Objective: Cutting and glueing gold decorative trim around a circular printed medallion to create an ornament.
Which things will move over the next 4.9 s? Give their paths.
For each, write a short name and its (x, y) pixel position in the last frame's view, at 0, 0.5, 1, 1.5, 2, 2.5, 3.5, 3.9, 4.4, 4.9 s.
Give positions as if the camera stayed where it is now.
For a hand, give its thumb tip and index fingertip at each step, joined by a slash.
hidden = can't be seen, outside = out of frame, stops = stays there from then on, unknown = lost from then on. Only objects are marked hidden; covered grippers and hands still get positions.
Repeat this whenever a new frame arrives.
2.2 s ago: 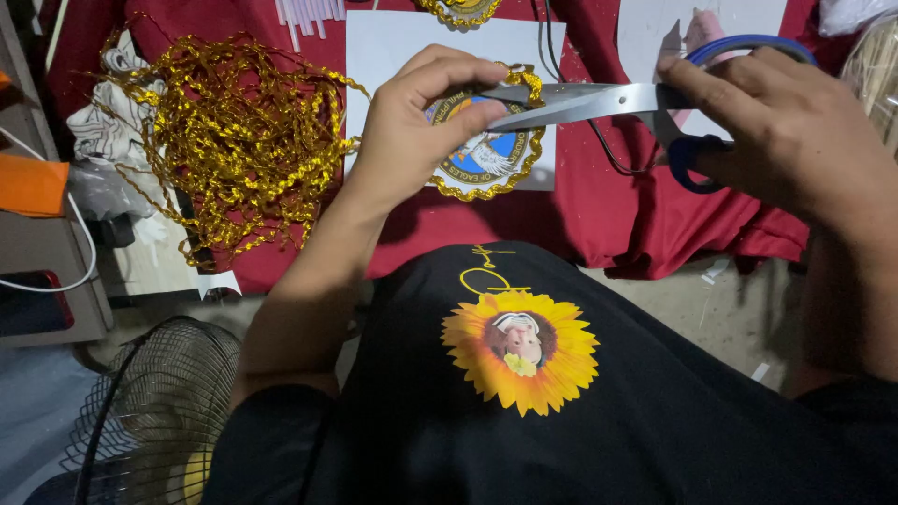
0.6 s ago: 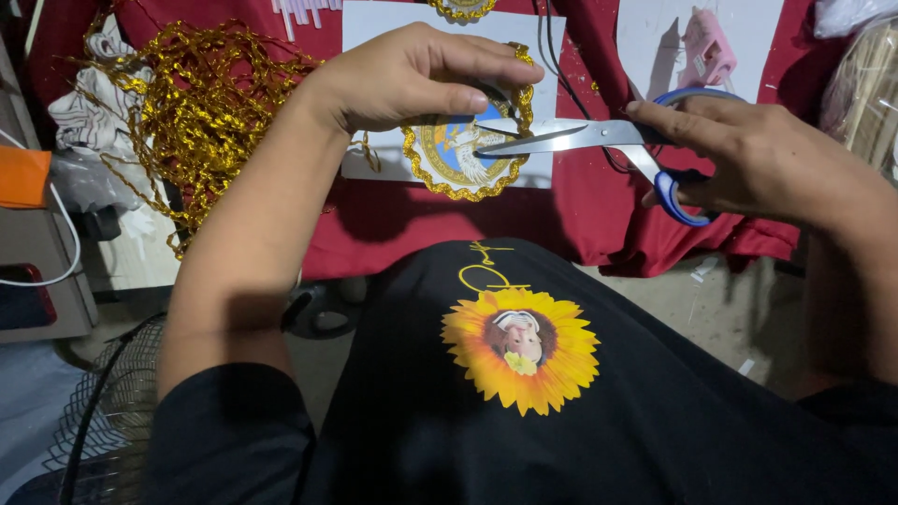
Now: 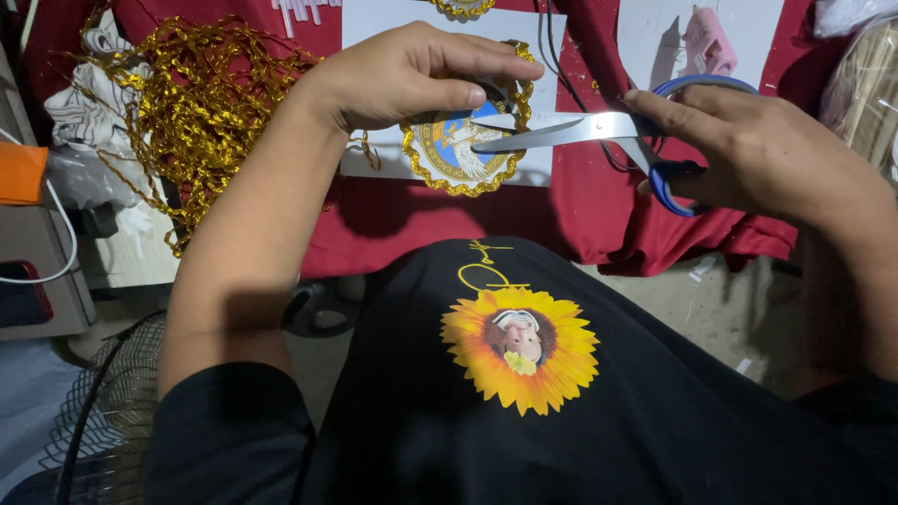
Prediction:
round eagle medallion with gold trim: (466, 133) (465, 134) (466, 137) (467, 137) (468, 140) (438, 114) (498, 125) (512, 106) (502, 115) (508, 128)
blue-handled scissors: (615, 128) (607, 125) (602, 128) (597, 127) (594, 127) (631, 121) (594, 200) stops
strand of gold trim: (368, 149) (364, 149) (365, 150) (363, 151) (363, 152) (374, 150) (388, 57) (373, 86) stops
left hand: (479, 106)/(527, 73) (481, 105)/(530, 71) (482, 105)/(534, 73) (484, 103)/(533, 76) (485, 105)/(535, 77) (434, 84)/(457, 26) (390, 63)/(391, 17) (445, 100)/(441, 70) (474, 118)/(473, 101) (481, 135)/(478, 112)
right hand: (697, 171)/(638, 90) (673, 180)/(625, 89) (666, 183)/(617, 89) (662, 181)/(609, 89) (655, 179)/(606, 92) (638, 195)/(649, 114) (544, 107)/(544, 113) (563, 99)/(555, 102) (647, 91)/(632, 121) (595, 124)/(584, 119)

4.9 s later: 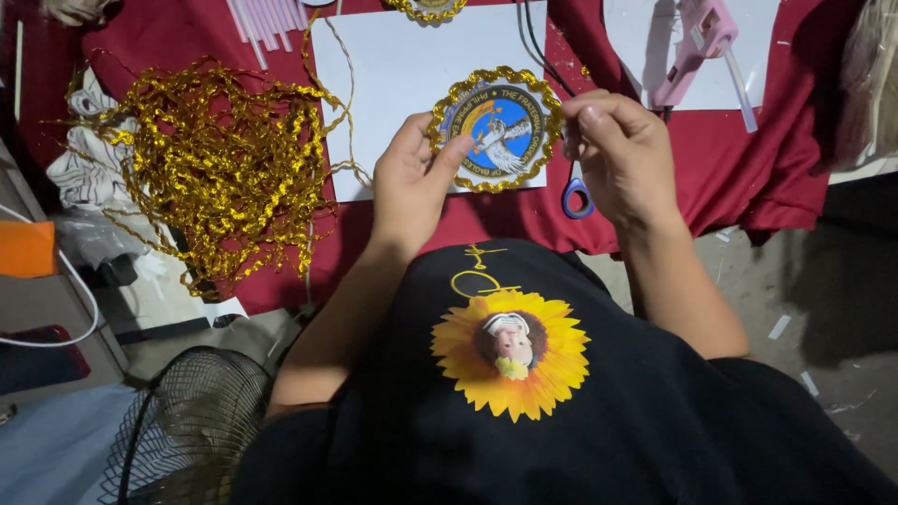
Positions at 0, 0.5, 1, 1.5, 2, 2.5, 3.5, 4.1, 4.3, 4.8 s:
round eagle medallion with gold trim: (494, 129) (510, 151) (504, 146) (506, 147) (498, 120) (500, 137) (510, 165) (490, 158) (474, 156) (478, 176)
blue-handled scissors: (575, 185) (575, 185) (575, 185) (575, 185) (575, 185) (575, 185) (575, 185) (582, 156) (574, 156) (546, 229)
left hand: (465, 142)/(461, 117) (477, 167)/(472, 130) (471, 165)/(465, 129) (472, 163)/(465, 128) (475, 124)/(435, 47) (480, 131)/(477, 105) (492, 158)/(495, 129) (474, 140)/(472, 107) (458, 135)/(452, 100) (465, 142)/(472, 98)
right hand: (587, 112)/(575, 108) (591, 135)/(587, 136) (571, 153)/(582, 143) (585, 141)/(593, 129) (562, 118)/(562, 125) (579, 111)/(579, 94) (697, 33)/(671, 62) (577, 194)/(600, 166) (578, 191)/(598, 166) (590, 303)/(532, 234)

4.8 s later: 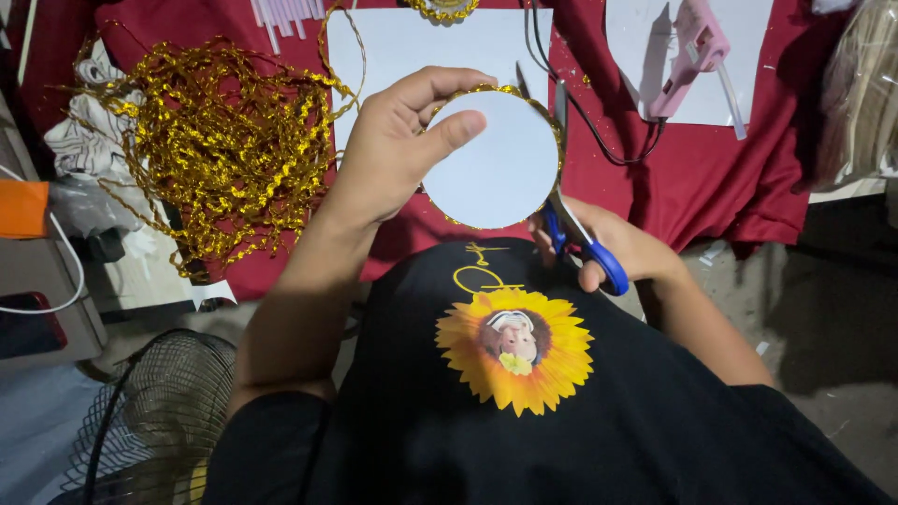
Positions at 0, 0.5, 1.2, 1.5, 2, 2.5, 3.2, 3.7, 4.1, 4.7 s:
round eagle medallion with gold trim: (490, 157) (485, 160) (483, 157) (482, 157) (482, 156) (482, 157) (481, 158) (464, 134) (467, 133) (478, 142)
blue-handled scissors: (558, 201) (561, 185) (558, 180) (558, 180) (557, 179) (557, 180) (554, 176) (579, 145) (571, 144) (576, 153)
left hand: (480, 123)/(489, 81) (481, 131)/(490, 89) (480, 125)/(489, 87) (480, 125)/(489, 87) (478, 126)/(488, 87) (479, 126)/(489, 88) (479, 128)/(485, 91) (463, 107)/(467, 78) (468, 107)/(469, 80) (476, 116)/(482, 86)
right hand: (590, 288)/(534, 227) (589, 287)/(540, 218) (584, 280)/(553, 224) (584, 281)/(560, 230) (584, 279)/(559, 229) (586, 277)/(560, 227) (584, 273)/(563, 227) (573, 183)/(597, 155) (581, 189)/(597, 160) (558, 226)/(589, 170)

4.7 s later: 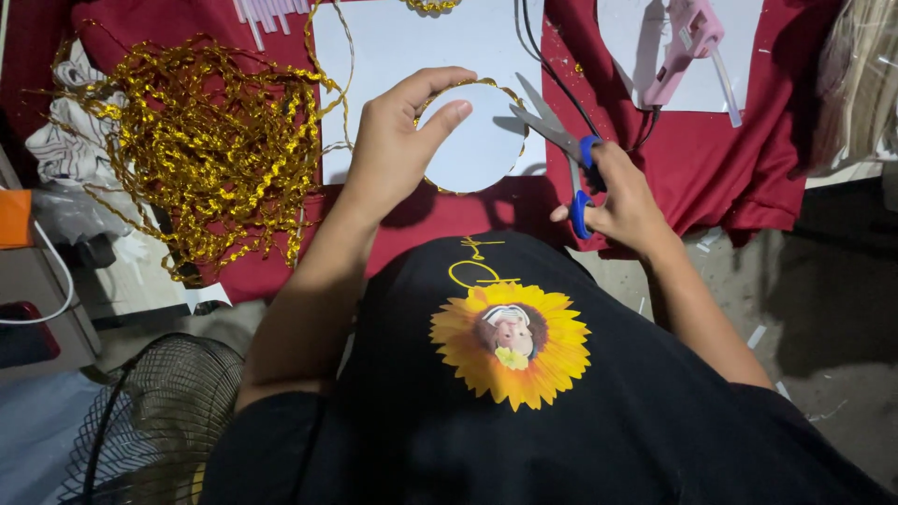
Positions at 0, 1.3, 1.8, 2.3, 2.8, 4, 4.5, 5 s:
round eagle medallion with gold trim: (470, 136) (433, 78) (426, 104) (420, 112) (421, 108) (415, 101) stops
blue-handled scissors: (570, 146) (581, 130) (543, 127) stops
pink hot glue gun: (692, 38) (692, 38) (692, 38) (689, 40) (676, 51) (499, 82) (495, 78) (492, 77)
left hand: (468, 109)/(473, 79) (452, 115)/(456, 103) (431, 144)/(440, 130) (463, 127)/(440, 110) (456, 122)/(446, 118) stops
right hand: (553, 219)/(583, 162) (576, 180)/(602, 143) (644, 148)/(655, 156) (684, 54)/(696, 51) (680, 26)/(676, 48) (527, 118)/(522, 110) (513, 108)/(519, 113) (504, 102)/(512, 115)

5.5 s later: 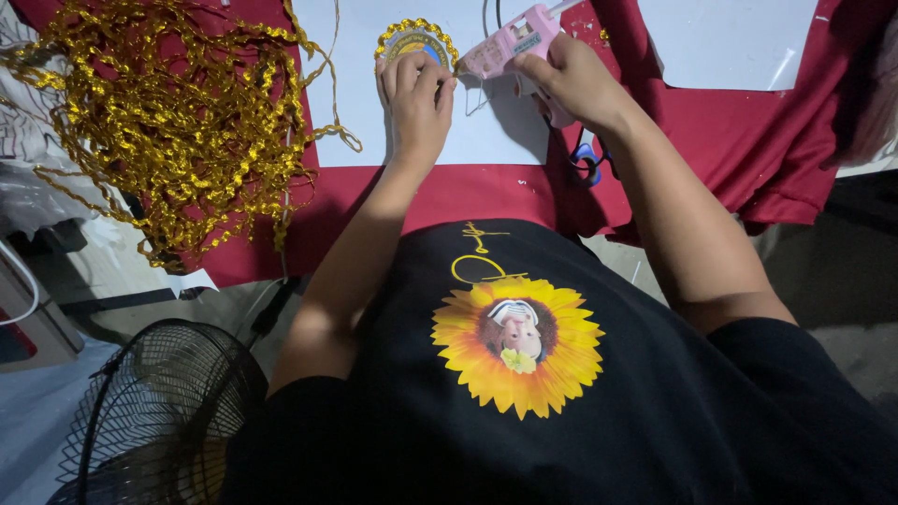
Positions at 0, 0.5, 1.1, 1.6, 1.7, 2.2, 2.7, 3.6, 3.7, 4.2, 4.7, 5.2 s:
round eagle medallion with gold trim: (417, 59) (416, 58) (416, 60) (422, 58) (423, 59) (426, 60) (421, 67) (426, 71) (431, 53) (451, 62) (445, 65) (445, 65)
pink hot glue gun: (516, 46) (516, 46) (529, 58) (756, 41) (759, 38) (761, 11) (766, 22) stops
left hand: (453, 84)/(447, 78) (453, 84)/(446, 80) (452, 84)/(446, 80) (443, 93)/(451, 78) (443, 94)/(456, 76) (446, 99)/(459, 74) (432, 83)/(425, 79) (504, 199)/(493, 185) (498, 190)/(484, 168) (437, 92)/(436, 68) (432, 86)/(496, 94) (470, 107)/(547, 98)
right hand: (520, 60)/(524, 73) (517, 64)/(525, 74) (534, 81)/(537, 75) (712, 65)/(727, 46) (716, 61)/(722, 54) (728, 18)/(740, 11) (714, 84)/(742, 85) (486, 109)/(473, 92) (494, 96)/(482, 90) (499, 99)/(494, 84) (585, 81)/(577, 76) (557, 92)/(561, 98)

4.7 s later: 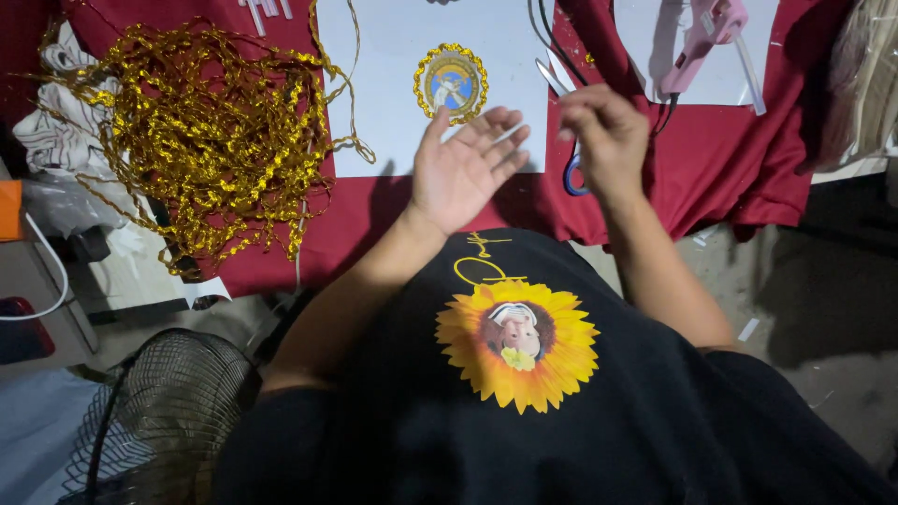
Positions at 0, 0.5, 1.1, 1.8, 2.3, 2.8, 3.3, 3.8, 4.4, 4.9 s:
round eagle medallion with gold trim: (450, 84) (450, 84) (450, 84) (450, 84) (450, 84) (450, 84) (450, 84) (450, 84) (459, 91) (456, 104)
left hand: (440, 105)/(497, 112) (474, 120)/(542, 113) (472, 120)/(550, 116) (542, 146)/(536, 141) (556, 92)/(559, 80) (554, 93)/(560, 83) (532, 90)/(526, 91) (489, 114)/(488, 114) (450, 73)/(455, 27) (455, 76)/(450, 61)
right hand: (576, 103)/(569, 99) (550, 107)/(554, 113) (561, 112)/(565, 114) (597, 108)/(606, 83) (597, 123)/(599, 88) (592, 125)/(595, 81) (609, 118)/(608, 106) (618, 88)/(612, 115) (517, 133)/(516, 127) (520, 96)/(517, 111)

